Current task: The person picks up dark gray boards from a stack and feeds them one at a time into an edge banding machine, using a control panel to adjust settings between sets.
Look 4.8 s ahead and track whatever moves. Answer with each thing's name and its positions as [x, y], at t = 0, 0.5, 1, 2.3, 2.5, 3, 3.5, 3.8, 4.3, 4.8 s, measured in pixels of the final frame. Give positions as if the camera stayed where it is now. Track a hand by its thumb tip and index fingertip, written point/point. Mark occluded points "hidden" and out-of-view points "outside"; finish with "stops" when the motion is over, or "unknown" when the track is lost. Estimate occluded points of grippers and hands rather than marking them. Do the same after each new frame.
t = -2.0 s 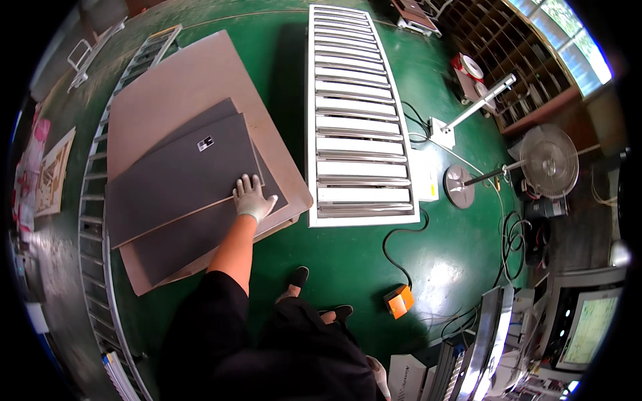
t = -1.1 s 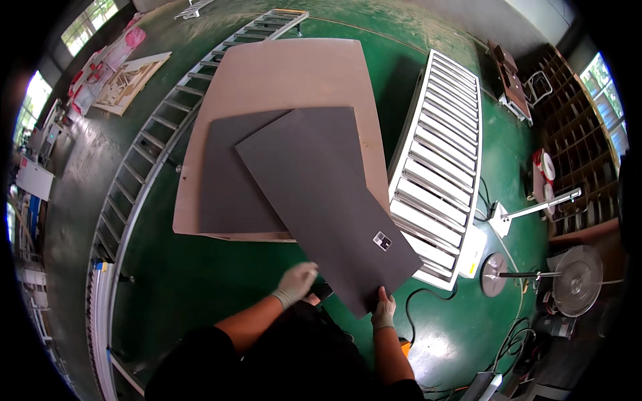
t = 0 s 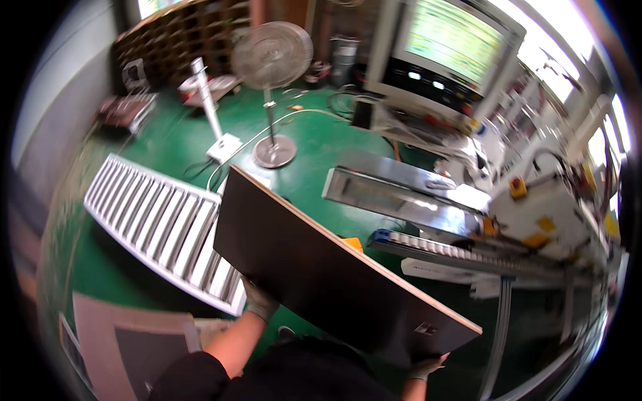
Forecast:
long dark gray board: [331, 279] [411, 292] [431, 296] [471, 306] [476, 312] [515, 308] hidden hidden hidden hidden
wide dark gray board: [152, 359] [152, 359] [152, 359] [152, 359] [152, 359] [152, 359] [152, 359] [156, 388] outside outside
left hand: [246, 268]/[273, 256] [368, 258]/[376, 262] [405, 261]/[405, 268] [453, 268]/[453, 277] [434, 278]/[426, 282] [276, 297]/[272, 296] [250, 352]/[254, 359] [208, 346]/[196, 346] [236, 369]/[213, 367] [264, 388]/[256, 386]
right hand: [451, 349]/[446, 335] [423, 399]/[420, 390] outside/[406, 400] outside/[448, 400] [464, 393]/[467, 396] [438, 280]/[439, 277] [375, 317]/[374, 316] [402, 297]/[402, 300] [337, 317]/[334, 312] [242, 331]/[244, 324]

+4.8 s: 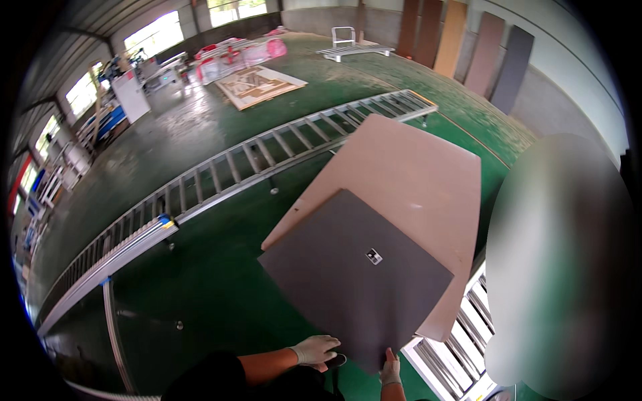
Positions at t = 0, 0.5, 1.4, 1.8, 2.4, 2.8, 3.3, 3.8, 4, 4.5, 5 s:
wide dark gray board: [356, 281] [365, 309] outside outside outside outside hidden hidden hidden hidden hidden
left hand: [331, 353]/[335, 342] [281, 289]/[272, 282] [449, 351]/[447, 358] [466, 398]/outside [465, 400]/[454, 395] [456, 390]/[465, 389] outside outside outside outside outside
right hand: [387, 350]/[389, 350] [411, 374]/[409, 374] outside outside outside outside outside outside outside outside outside

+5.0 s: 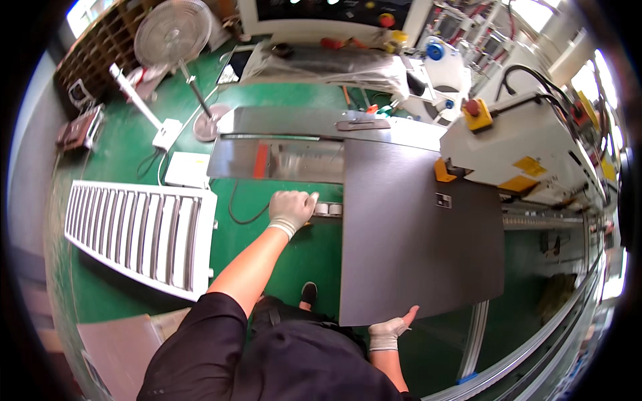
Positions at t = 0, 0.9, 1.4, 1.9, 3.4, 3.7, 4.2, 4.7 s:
wide dark gray board: [421, 233] [480, 249] [480, 249] hidden hidden hidden hidden hidden
cart with pinkish-brown top: [120, 356] [120, 356] [120, 356] [87, 371] [143, 392] [133, 390] [115, 384] [97, 375]
left hand: [314, 200]/[303, 206] [301, 234]/[296, 213] [216, 340]/[220, 345] [182, 358]/[180, 366] [196, 396]/outside outside outside [149, 398]/outside
right hand: [416, 305]/[403, 289] [405, 288]/[398, 289] [297, 251]/[297, 250] [242, 247]/[238, 243] [150, 315]/[158, 309] [151, 324]/[157, 319] [146, 338]/[152, 333] [128, 339]/[134, 336]

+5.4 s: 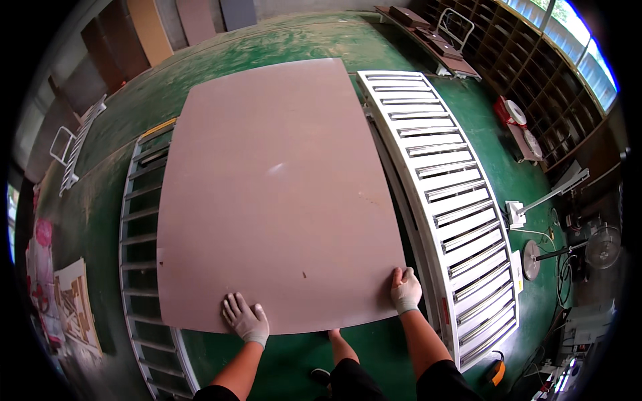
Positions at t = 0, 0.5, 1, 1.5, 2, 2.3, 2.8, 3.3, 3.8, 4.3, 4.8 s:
cart with pinkish-brown top: [276, 195] [278, 118] [277, 71] [285, 42] [276, 30] [268, 25] [271, 17] [282, 15] [292, 16] outside outside
left hand: [256, 307]/[235, 295] [255, 225]/[236, 214] [262, 168]/[245, 158] [262, 117]/[249, 110] [243, 81]/[237, 75] [237, 63]/[234, 59] [279, 46]/[274, 43] [258, 45]/[255, 40] [269, 38]/[260, 38] [349, 27]/[337, 24] [347, 26]/[335, 24]
right hand: [399, 269]/[404, 275] [389, 195]/[396, 206] [382, 145]/[387, 157] [366, 106]/[370, 117] [330, 81]/[335, 90] [311, 71]/[315, 78] [253, 69]/[256, 71] [358, 78]/[358, 81] [357, 63]/[357, 68] [386, 55]/[386, 59] [401, 36]/[402, 40]

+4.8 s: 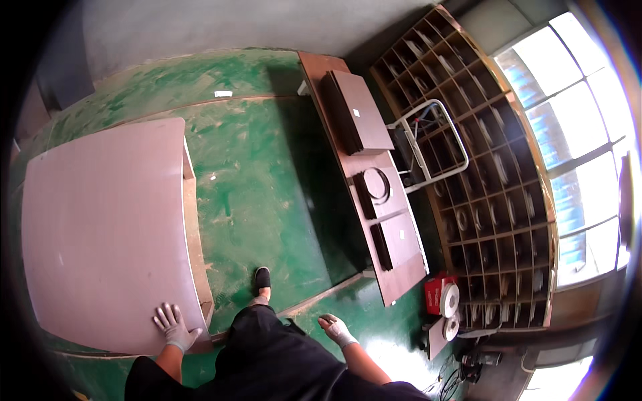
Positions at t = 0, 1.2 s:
cart with pinkish-brown top: [108, 236] [91, 237]
left hand: [200, 331]/[171, 305] [193, 205]/[172, 206]
right hand: [320, 320]/[321, 317] [161, 129]/[164, 117]

